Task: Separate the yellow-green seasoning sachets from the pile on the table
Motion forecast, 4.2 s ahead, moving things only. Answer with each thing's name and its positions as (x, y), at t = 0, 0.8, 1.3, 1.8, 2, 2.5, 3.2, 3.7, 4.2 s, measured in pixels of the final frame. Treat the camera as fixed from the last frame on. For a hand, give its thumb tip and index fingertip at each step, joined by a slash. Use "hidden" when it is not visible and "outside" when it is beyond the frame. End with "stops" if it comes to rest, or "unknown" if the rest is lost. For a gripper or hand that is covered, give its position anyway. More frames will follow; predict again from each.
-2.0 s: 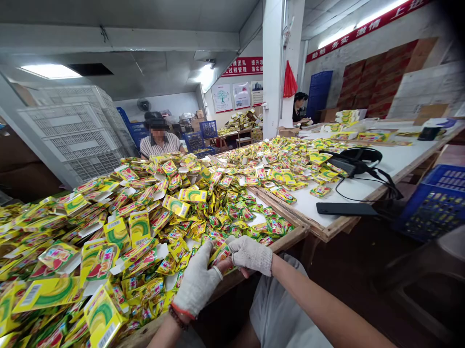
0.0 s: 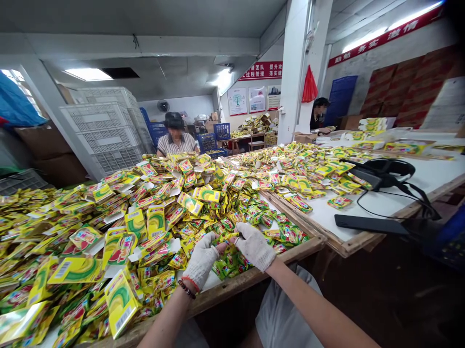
bunch of yellow-green seasoning sachets: (227, 239) (227, 240) (231, 249) (229, 243) (228, 242) (229, 243) hidden hidden hidden
yellow-green carton with barcode: hidden hidden (146, 247) (224, 268) (216, 266) (217, 259) (220, 255) (226, 255) (231, 262)
left hand: (228, 244)/(222, 238) (231, 245)/(226, 243) (166, 247)/(170, 238) unknown
right hand: (234, 238)/(236, 236) (232, 242)/(230, 233) (230, 249)/(231, 250) (231, 239)/(228, 241) (227, 238)/(226, 240) (235, 230)/(233, 235) (238, 235)/(239, 234) (240, 243)/(237, 240) (243, 247)/(239, 248)

